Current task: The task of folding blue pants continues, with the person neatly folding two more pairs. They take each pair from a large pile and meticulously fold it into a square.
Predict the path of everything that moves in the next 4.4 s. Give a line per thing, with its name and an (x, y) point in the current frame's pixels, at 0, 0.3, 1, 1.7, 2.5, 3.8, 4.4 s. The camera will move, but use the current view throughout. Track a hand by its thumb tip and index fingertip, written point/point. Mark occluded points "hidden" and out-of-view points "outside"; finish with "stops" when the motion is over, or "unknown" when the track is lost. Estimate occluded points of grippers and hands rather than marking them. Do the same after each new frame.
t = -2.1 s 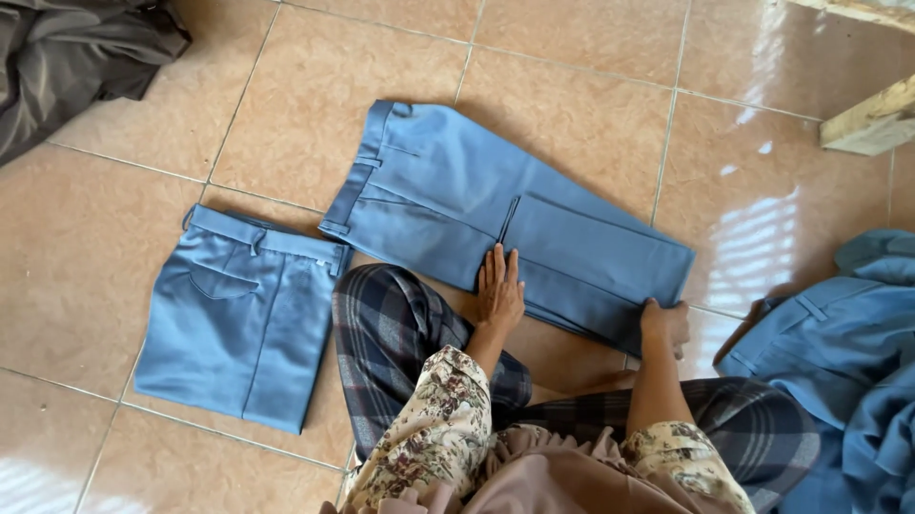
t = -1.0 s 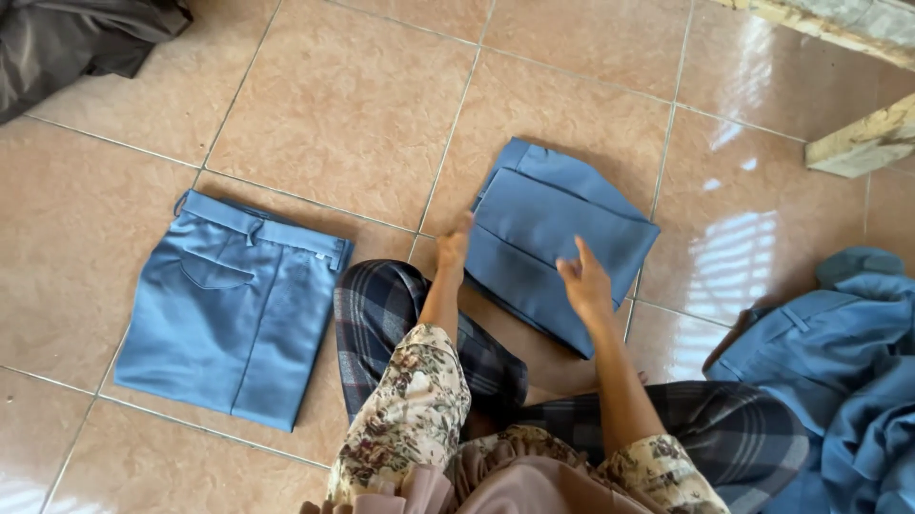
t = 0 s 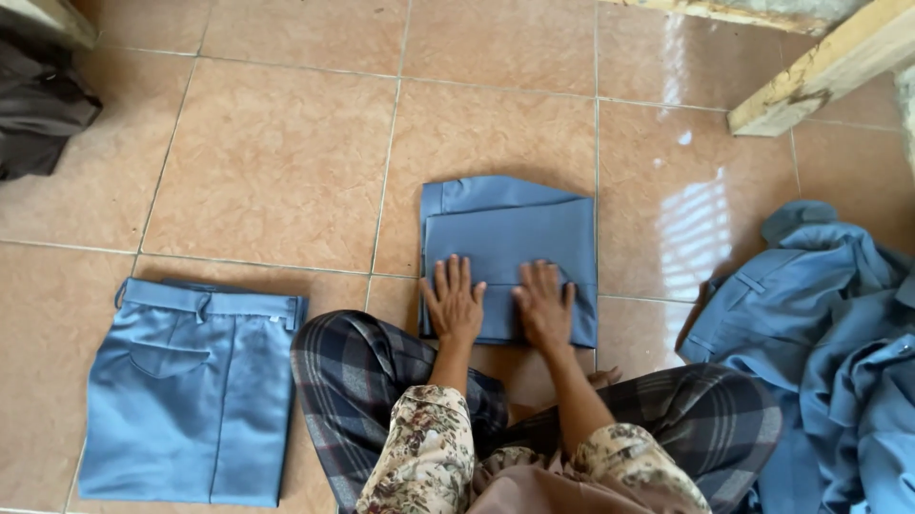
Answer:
blue pants: (508, 261) (508, 261) (508, 261) (515, 268) (475, 241) (500, 309) (148, 376)
left hand: (482, 286)/(465, 260) (464, 278)/(444, 255) (462, 277)/(443, 254) (457, 293)/(423, 285) (511, 229)/(478, 198) (478, 353)/(462, 326) (103, 484)/(80, 456)
right hand: (514, 292)/(522, 267) (554, 269)/(574, 246) (525, 276)/(541, 251) (525, 323)/(556, 288) (508, 313)/(522, 300) (570, 275)/(574, 269) (244, 261)/(257, 215)

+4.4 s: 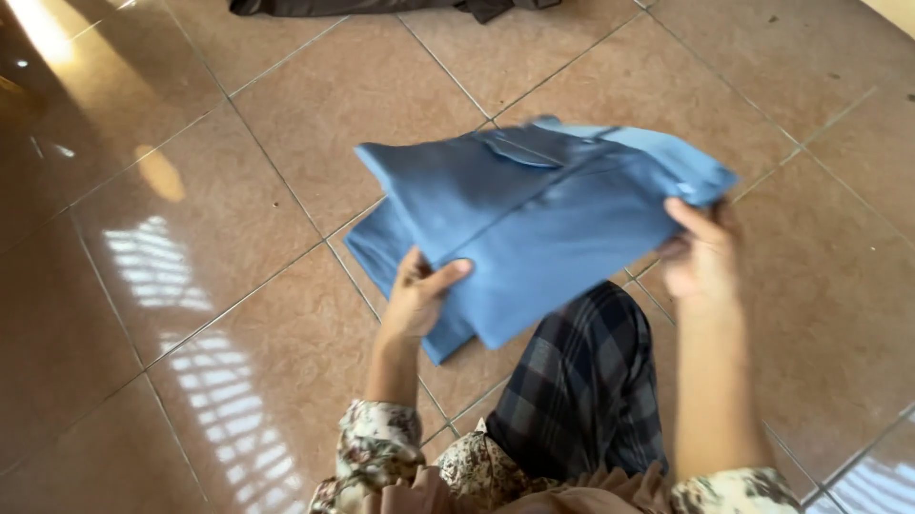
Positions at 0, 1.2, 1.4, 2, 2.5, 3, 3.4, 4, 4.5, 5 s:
blue pants: (532, 221) (447, 233) (441, 221) (449, 212) stops
left hand: (470, 266)/(457, 234) (409, 298)/(377, 288) (399, 280)/(367, 269) (461, 245)/(432, 220) (677, 267)/(668, 220) outside outside outside outside outside
right hand: (664, 202)/(699, 176) (526, 264)/(536, 223) (519, 265)/(533, 219) (567, 233)/(579, 202) (761, 316)/(795, 304) outside outside outside outside outside

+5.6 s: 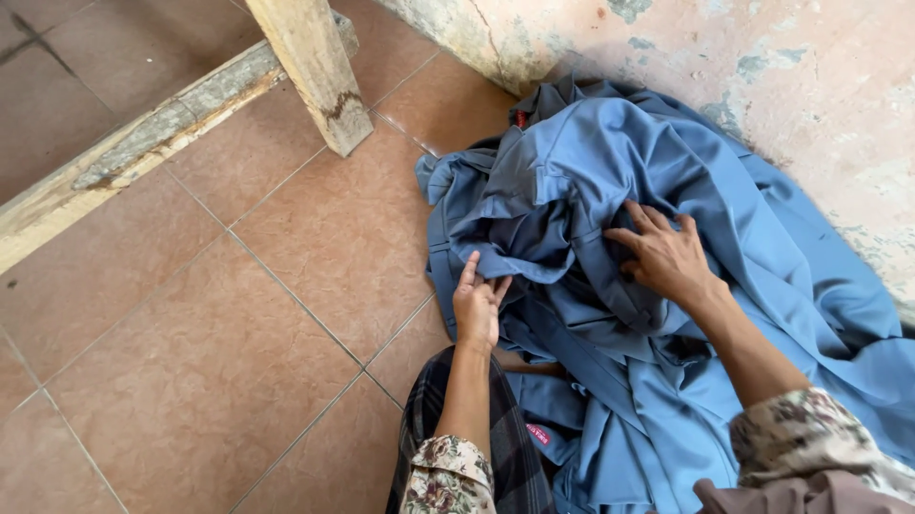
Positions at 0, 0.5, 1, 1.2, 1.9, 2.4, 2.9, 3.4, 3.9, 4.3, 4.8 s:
blue pants: (629, 221) (623, 216) (618, 225) (623, 232) (600, 254) (516, 298) (479, 292) (398, 317) (392, 327) (310, 397) (287, 416)
left hand: (495, 295)/(476, 253) (460, 253)/(461, 270) (468, 252)/(442, 262) (478, 254)/(467, 262) (349, 256)/(348, 257) (280, 304)/(294, 312) (284, 332)/(286, 339) (192, 427)/(196, 444) (229, 426)/(223, 439) outside (240, 495)/(263, 512)
right hand: (628, 271)/(610, 236) (640, 99)/(649, 93) (481, 224)/(497, 177) (520, 197)/(525, 191) (457, 177)/(450, 150) (332, 324)/(312, 312) (368, 388)/(354, 356) (356, 420)/(330, 377) (351, 367)/(354, 340) (297, 411)/(278, 396) (309, 411)/(297, 398)

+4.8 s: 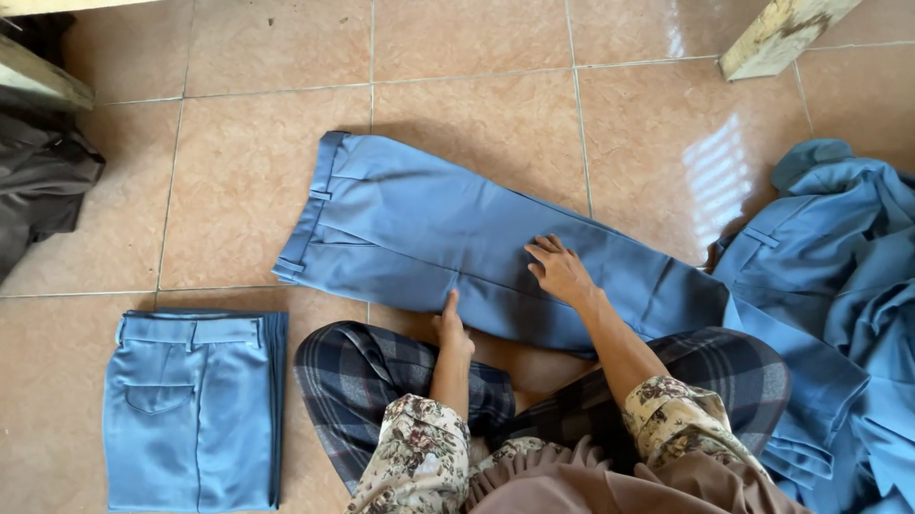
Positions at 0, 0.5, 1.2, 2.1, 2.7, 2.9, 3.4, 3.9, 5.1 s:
blue pants: (500, 254) (478, 248) (440, 244) (418, 242) (419, 243) (420, 241) (413, 243) stops
left hand: (454, 281)/(442, 304) (338, 243)/(342, 269) (333, 246)/(319, 264) (454, 309)/(456, 289) (436, 309)/(444, 286) (435, 309)/(445, 287) (502, 280)/(500, 259) (423, 234)/(409, 213) (423, 257)/(399, 241)
right hand: (529, 267)/(525, 249) (531, 280)/(524, 259) (524, 310)/(514, 271) (567, 261)/(588, 248) (575, 278)/(594, 272) (582, 273)/(600, 267) (551, 262)/(559, 238) stops

